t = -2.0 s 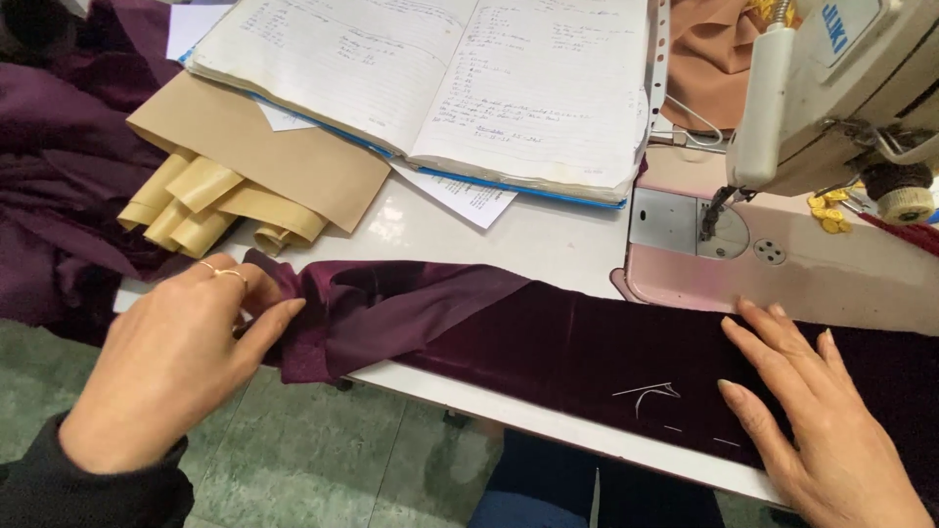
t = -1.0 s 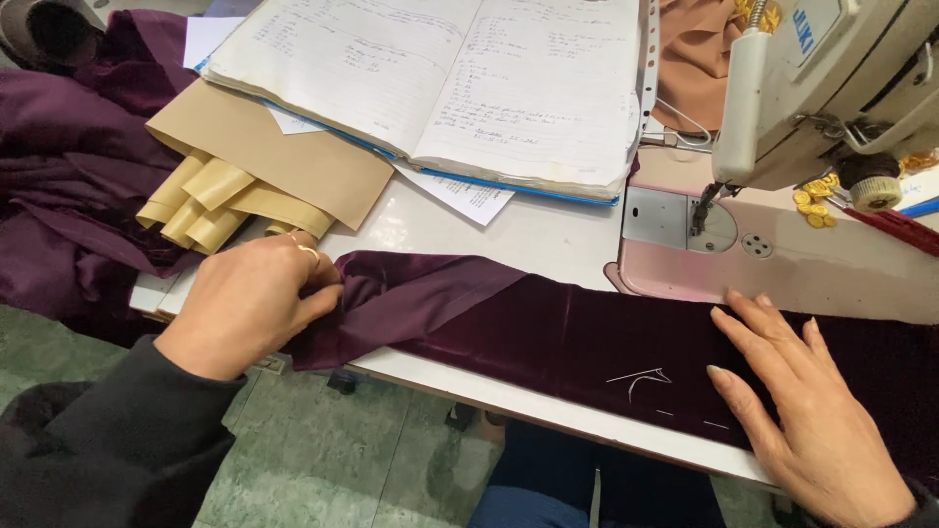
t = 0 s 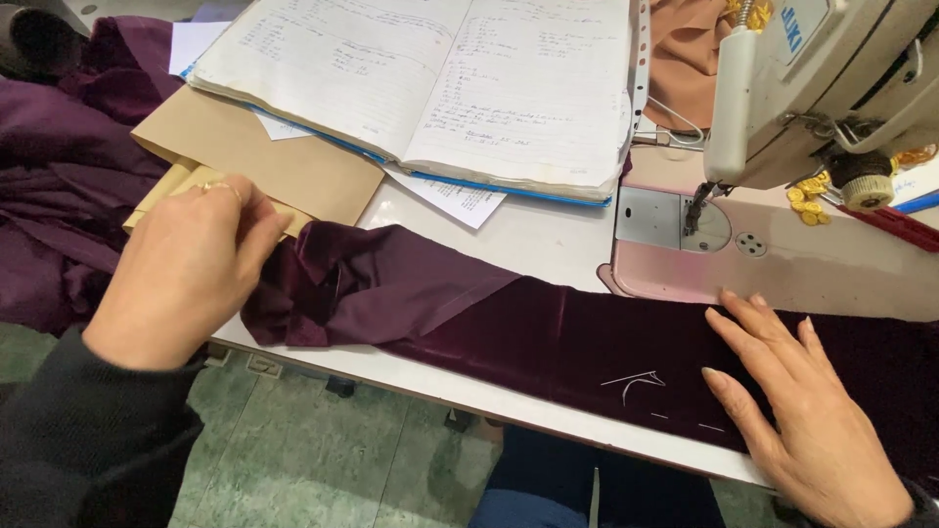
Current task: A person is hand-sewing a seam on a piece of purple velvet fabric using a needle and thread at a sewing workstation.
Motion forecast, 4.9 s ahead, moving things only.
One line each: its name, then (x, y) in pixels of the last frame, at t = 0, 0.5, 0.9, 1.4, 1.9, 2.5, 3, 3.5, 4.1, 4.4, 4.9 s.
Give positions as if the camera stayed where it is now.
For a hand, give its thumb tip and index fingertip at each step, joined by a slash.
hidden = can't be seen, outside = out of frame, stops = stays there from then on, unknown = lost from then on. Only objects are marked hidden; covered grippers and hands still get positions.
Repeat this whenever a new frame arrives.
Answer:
left hand: (288, 222)/(262, 235) (291, 265)/(278, 275) (297, 263)/(277, 273) (296, 262)/(288, 252) (253, 214)/(277, 208) (294, 182)/(285, 172) (361, 274)/(370, 259) (382, 308)/(380, 309) (395, 285)/(381, 281) (391, 253)/(384, 272) (404, 274)/(382, 284)

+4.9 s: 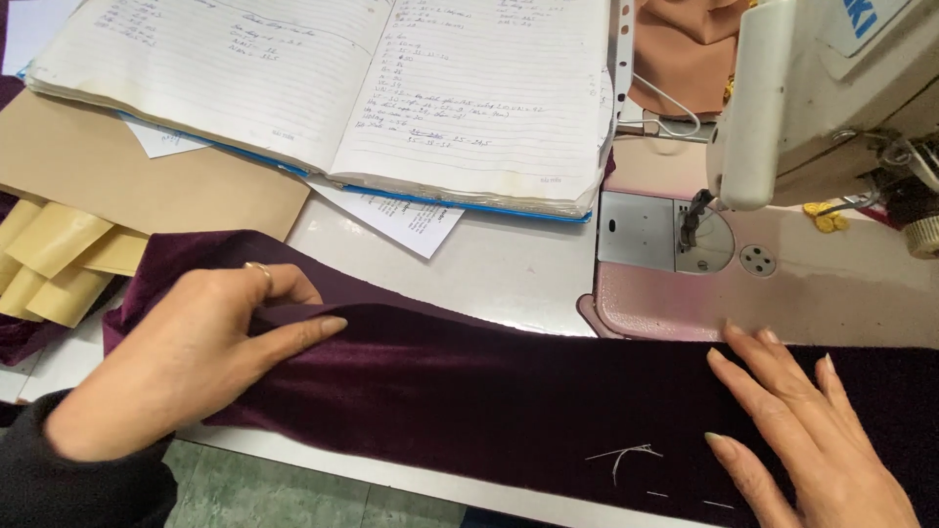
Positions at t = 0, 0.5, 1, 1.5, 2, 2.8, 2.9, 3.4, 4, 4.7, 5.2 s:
purple velvet fabric piece: (531, 408) (530, 410) (532, 412) (534, 413) (534, 417) (556, 431) stops
sewing needle with white thread: (618, 452) (618, 452) (618, 452) (618, 452) (618, 452) (618, 452) (618, 452) (614, 448) (615, 449) (667, 438) (731, 431)
left hand: (338, 326)/(312, 338) (342, 318)/(300, 338) (348, 320)/(312, 326) (342, 308)/(315, 304) (326, 330)/(347, 263) (461, 416)/(463, 327) (496, 443)/(506, 372) outside/(625, 499) stops
right hand: (717, 446)/(714, 355) (716, 447)/(713, 357) (718, 445)/(712, 356) (719, 444)/(713, 355) (720, 448)/(715, 355) (717, 487)/(687, 453) (697, 478)/(674, 451) (644, 442)/(641, 438) (645, 448)/(646, 434) (690, 445)/(690, 448) (739, 419)/(737, 416)

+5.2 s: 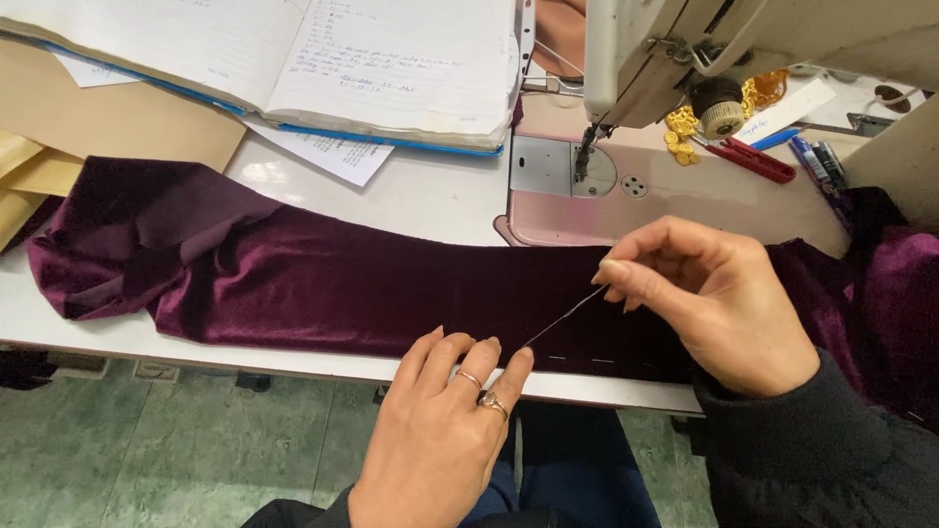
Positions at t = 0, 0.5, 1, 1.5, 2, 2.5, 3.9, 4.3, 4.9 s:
sewing needle with white thread: (599, 285) (533, 334) (529, 341) (525, 349) (524, 348) (522, 347) (514, 350) (519, 352) (484, 348)
left hand: (497, 386)/(525, 353) (467, 365)/(466, 324) (492, 386)/(497, 353) (493, 387)/(498, 352) (494, 387)/(499, 354) (487, 394)/(503, 359) (473, 385)/(477, 353) stops
right hand: (603, 273)/(603, 275) (553, 344)/(552, 343) (549, 346)/(553, 346) (543, 346)/(551, 353) (543, 345)/(551, 353) (541, 349)/(548, 355) (536, 354)/(537, 358) (543, 356)/(543, 362) (527, 348)/(528, 351)

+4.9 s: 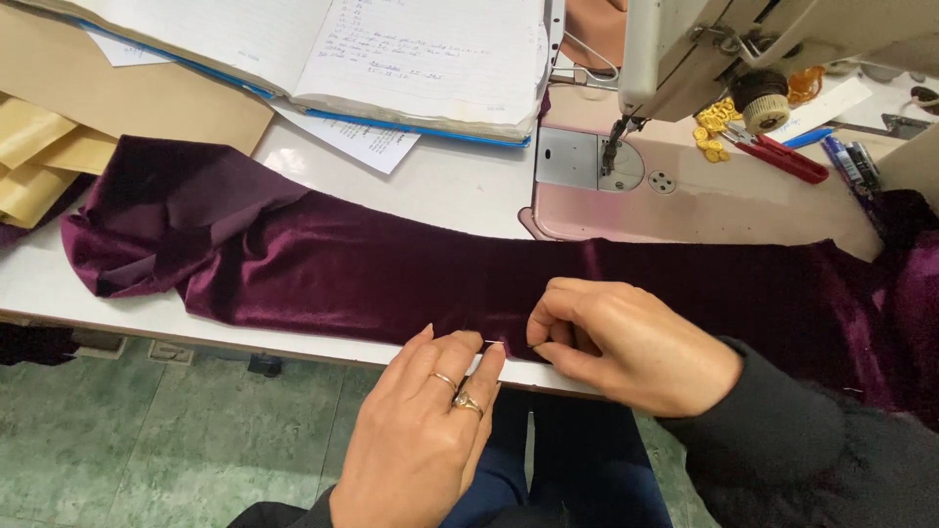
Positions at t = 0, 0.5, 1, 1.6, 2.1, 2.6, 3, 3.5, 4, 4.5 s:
purple velvet fabric piece: (486, 293) (477, 290) (463, 288) (473, 290) (475, 288) (476, 288) (476, 288) (481, 288) (492, 293) (493, 294)
sewing needle with white thread: (502, 343) (501, 344) (488, 328) (501, 279) (531, 268) (535, 273) (491, 328) (512, 335) stops
right hand: (545, 345)/(546, 348) (521, 349)/(510, 340) (495, 327)/(497, 328) (507, 289)/(512, 290) (542, 278)/(528, 280) (547, 281)/(533, 282) (527, 318)/(536, 334) (560, 320)/(545, 282) (651, 337)/(640, 255) (566, 357)/(551, 308)

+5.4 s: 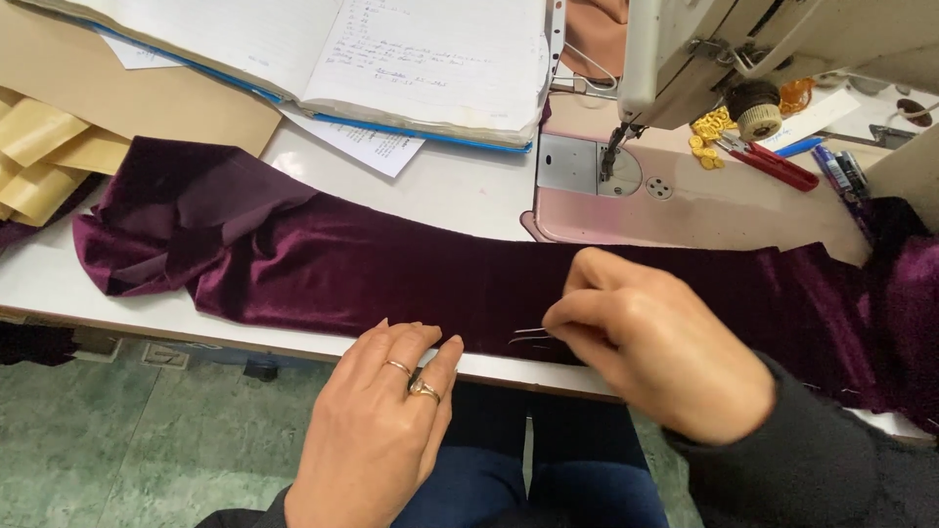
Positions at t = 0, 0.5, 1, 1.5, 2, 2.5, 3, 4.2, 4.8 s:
purple velvet fabric piece: (487, 296) (487, 295) (487, 294) (489, 295) (488, 295) (485, 297) (488, 297) (478, 294) (446, 276)
sewing needle with white thread: (531, 331) (503, 340) (505, 340) (501, 341) (499, 343) (497, 343) (497, 342) (473, 333) (460, 335)
left hand: (447, 372)/(457, 340) (470, 386)/(484, 350) (473, 390)/(490, 352) (468, 394)/(490, 353) (472, 393)/(488, 353) (463, 372)/(461, 340) (456, 373)/(461, 337) (448, 381)/(460, 338) (443, 384)/(458, 340)
right hand: (548, 330)/(548, 337) (529, 341)/(520, 347) (535, 341)/(524, 348) (520, 336)/(526, 352) (519, 341)/(517, 348) (523, 346)/(520, 352) (509, 342)/(511, 348) (511, 317)/(518, 336) (476, 336)/(468, 333)

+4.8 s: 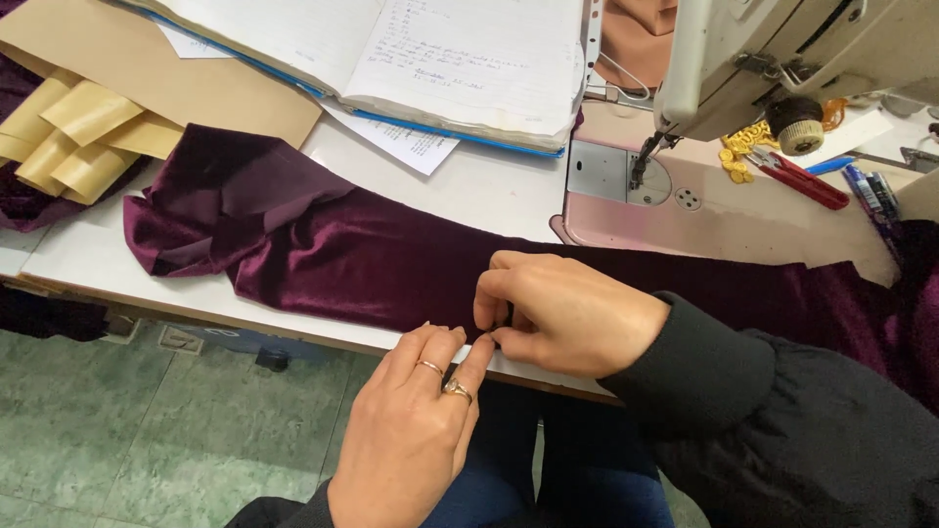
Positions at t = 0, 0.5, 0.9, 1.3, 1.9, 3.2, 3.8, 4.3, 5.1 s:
purple velvet fabric piece: (477, 274) (473, 271) (459, 281) (475, 287) (486, 287) (524, 297) (571, 270) stops
sewing needle with white thread: (487, 333) (487, 333) (483, 308) (494, 268) (511, 261) (708, 304) (617, 331) (595, 329) (573, 292)
left hand: (468, 380)/(486, 338) (465, 382)/(484, 337) (468, 375)/(485, 339) (462, 378)/(484, 340) (464, 378)/(483, 338) (427, 318)/(424, 236) (584, 331)/(595, 300) (569, 331)/(564, 327) (548, 305)/(546, 311)
right hand: (502, 335)/(494, 332) (499, 333)/(500, 335) (489, 308)/(494, 311) (493, 267)/(506, 272) (515, 259)/(514, 264) (713, 302)/(708, 319) (638, 337)/(639, 345) (620, 328)/(613, 327) (655, 309)/(639, 301)

